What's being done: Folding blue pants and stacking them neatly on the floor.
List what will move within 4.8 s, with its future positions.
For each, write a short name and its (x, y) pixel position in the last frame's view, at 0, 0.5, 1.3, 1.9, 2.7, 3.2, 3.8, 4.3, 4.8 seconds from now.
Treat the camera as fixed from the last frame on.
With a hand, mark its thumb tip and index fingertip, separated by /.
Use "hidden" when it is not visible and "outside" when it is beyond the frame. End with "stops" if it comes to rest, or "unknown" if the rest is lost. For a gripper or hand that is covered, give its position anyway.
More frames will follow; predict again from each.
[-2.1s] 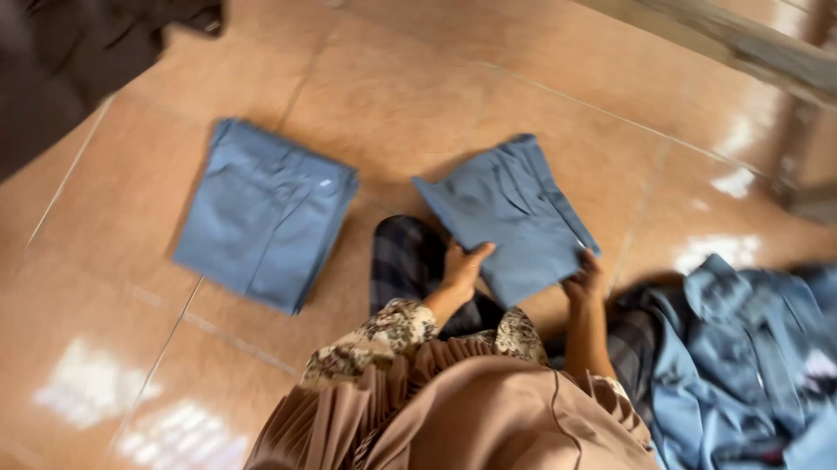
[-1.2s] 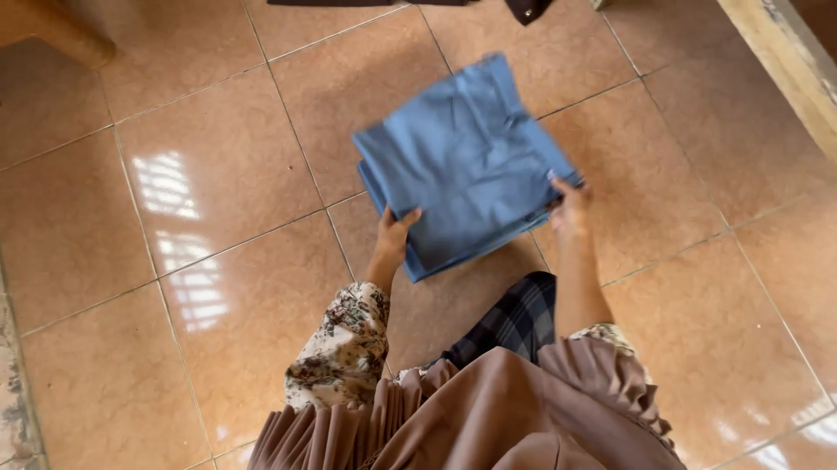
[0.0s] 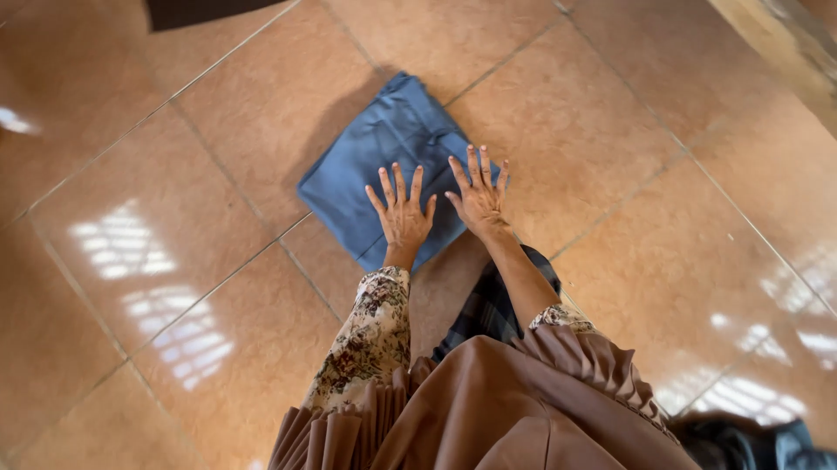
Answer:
left hand: (433, 194)/(419, 165) (596, 207)/(609, 174) outside outside outside (709, 461)/(713, 456) outside (702, 441)/(697, 438) (698, 431)/(688, 425)
right hand: (449, 193)/(453, 157) (606, 219)/(642, 193) outside outside outside outside outside outside outside

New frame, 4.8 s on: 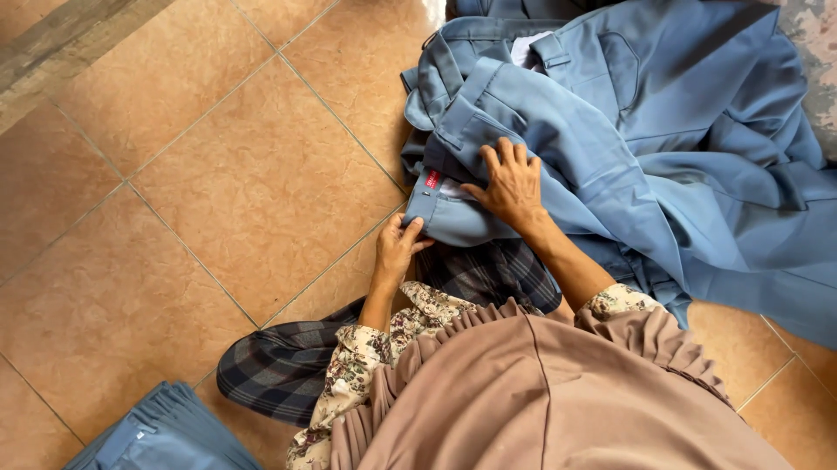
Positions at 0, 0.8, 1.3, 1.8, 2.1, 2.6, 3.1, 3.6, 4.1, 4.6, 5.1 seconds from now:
blue pants: (569, 170) (591, 170) (572, 125) (428, 163) (364, 173) (327, 197) (293, 226) (157, 308) (165, 321) (173, 308) (194, 329)
left hand: (419, 218)/(418, 220) (453, 151)/(424, 130) (338, 42)/outside (141, 211)/(119, 189) (80, 224)/(61, 201) (62, 232)/(41, 206) (59, 262)/(36, 236) outside outside outside (188, 343)/(233, 328)
right hand: (470, 188)/(485, 154) (498, 198)/(492, 199) (650, 167)/(645, 138) (481, 140)/(471, 135) (404, 178)/(394, 173) (323, 211)/(308, 209) (320, 246)/(325, 237) (252, 250)/(268, 245) (259, 213)/(260, 213) (238, 314)/(230, 312) (217, 362)/(215, 366)

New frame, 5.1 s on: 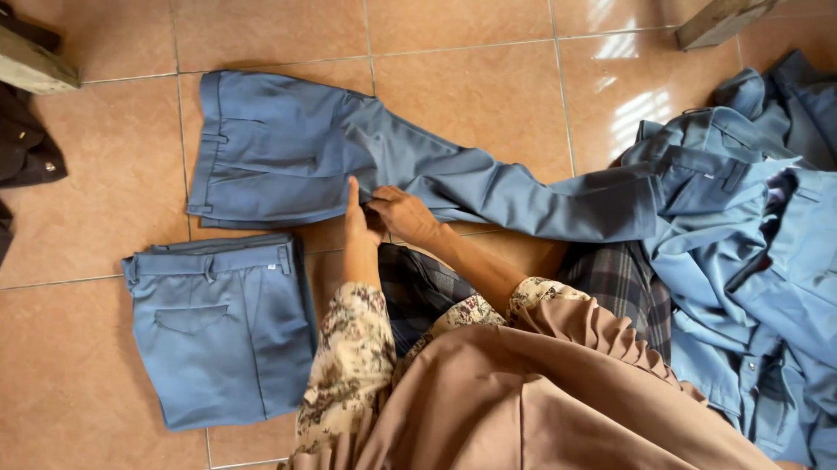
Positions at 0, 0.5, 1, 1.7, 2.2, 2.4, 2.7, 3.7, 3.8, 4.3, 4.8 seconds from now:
blue pants: (412, 163) (371, 166) (360, 172) (385, 181) (376, 177) (386, 171) (391, 169) (376, 176) (381, 174) (424, 183) (377, 180)
left hand: (350, 175)/(370, 191) (242, 205)/(265, 202) (260, 205)/(268, 222) (271, 216)/(268, 228) (318, 222)/(319, 240) (402, 222)/(402, 209) (413, 234)/(409, 204) (397, 242)/(403, 213) (408, 243)/(412, 208) (512, 257)/(514, 227) (398, 218)/(385, 210)
right hand: (377, 204)/(370, 207) (527, 214)/(519, 199) (521, 216)/(530, 209) (552, 205)/(574, 187) (562, 190)/(569, 183) (553, 193)/(570, 189) (560, 190)/(570, 193) (555, 188)/(565, 188) (582, 173)/(589, 168) (626, 134)/(642, 125) (509, 198)/(514, 187)

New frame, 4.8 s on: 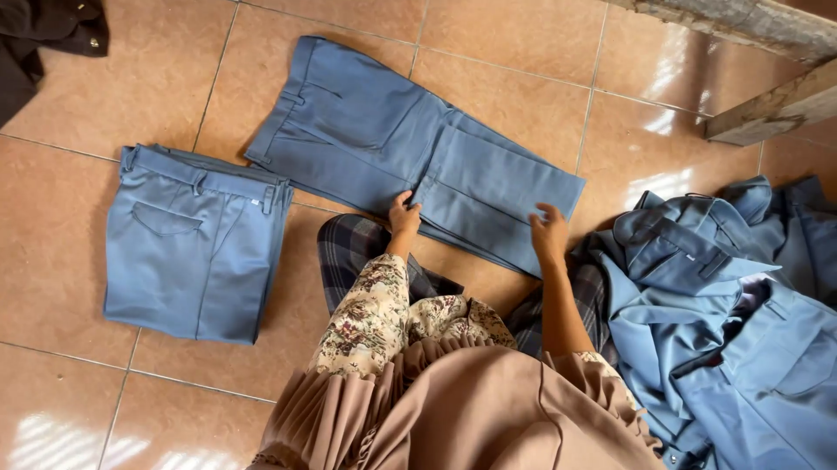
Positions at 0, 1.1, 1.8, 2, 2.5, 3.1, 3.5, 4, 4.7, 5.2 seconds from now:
blue pants: (412, 157) (477, 169) (476, 180) (491, 191) (491, 193) (453, 145) (491, 178) (488, 184) stops
left hand: (418, 200)/(408, 188) (513, 286)/(499, 264) (401, 193)/(381, 180) (425, 220)/(399, 201) (444, 214)/(428, 216) (534, 151)/(515, 118) (456, 242)/(447, 244) (449, 235)/(429, 222) (463, 233)/(433, 233) (449, 225)/(434, 216)
right hand: (532, 214)/(540, 206) (495, 167)/(507, 158) (462, 270)/(475, 235) (500, 277)/(509, 238) (503, 273)/(518, 232) (475, 240)/(488, 226) (497, 254)/(503, 247) (573, 191)/(589, 196) (563, 197)/(586, 201) (546, 206)/(548, 209)

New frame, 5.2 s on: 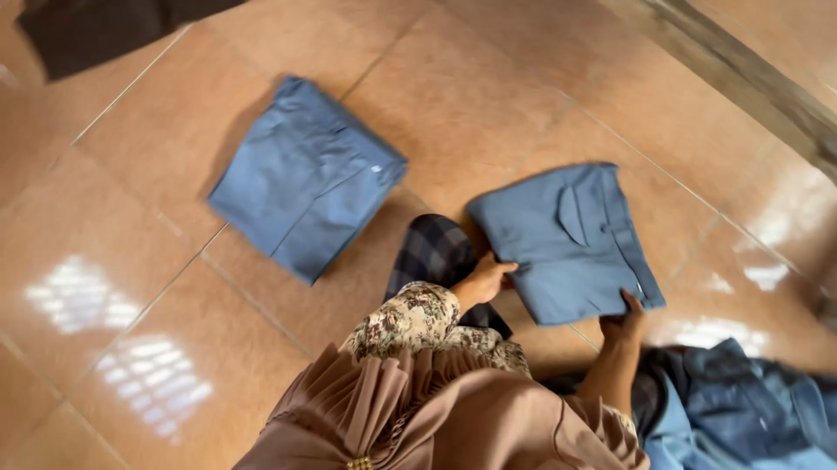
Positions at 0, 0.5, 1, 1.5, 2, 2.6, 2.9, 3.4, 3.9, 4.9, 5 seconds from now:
blue pants: (569, 244) (506, 188) (294, 184) (297, 192) (317, 164) stops
left hand: (520, 262)/(506, 249) (408, 198)/(404, 179) (256, 252)/(237, 252) (253, 256)/(235, 256) (270, 196)/(244, 176) (365, 166)/(350, 143) (459, 168)/(455, 140) (636, 348)/(665, 330) (655, 457)/(689, 455) (656, 444)/outside (635, 418)/(604, 406)
right hand: (623, 283)/(624, 286) (573, 160)/(577, 148) (347, 177)/(368, 159) (354, 192)/(370, 173) (303, 174)/(297, 139) (385, 174)/(390, 145) (472, 181)/(493, 157) (648, 357)/(687, 362) (606, 447)/outside outside (796, 466)/outside

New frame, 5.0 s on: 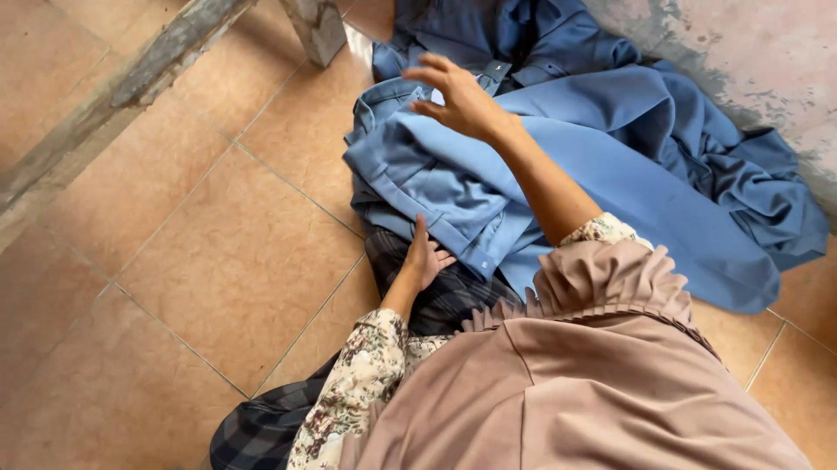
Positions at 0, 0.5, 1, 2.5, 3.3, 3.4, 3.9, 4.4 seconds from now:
blue pants: (562, 170) (555, 187) (520, 186) (452, 193) (444, 176) (429, 173) (409, 180) (361, 205)
left hand: (416, 217)/(429, 227) (441, 249)/(428, 237) (342, 287)/(335, 271) (315, 301)/(306, 295) (291, 244)/(246, 259) (255, 233)/(205, 243) (164, 197)/(131, 195) (88, 256)/(50, 266)
right hand: (410, 110)/(402, 75) (562, 240)/(567, 193) (682, 76)/(653, 62) (334, 284)/(345, 285) (357, 255)/(354, 253) (384, 218)/(384, 217) (447, 120)/(443, 116) (358, 254)/(365, 240)

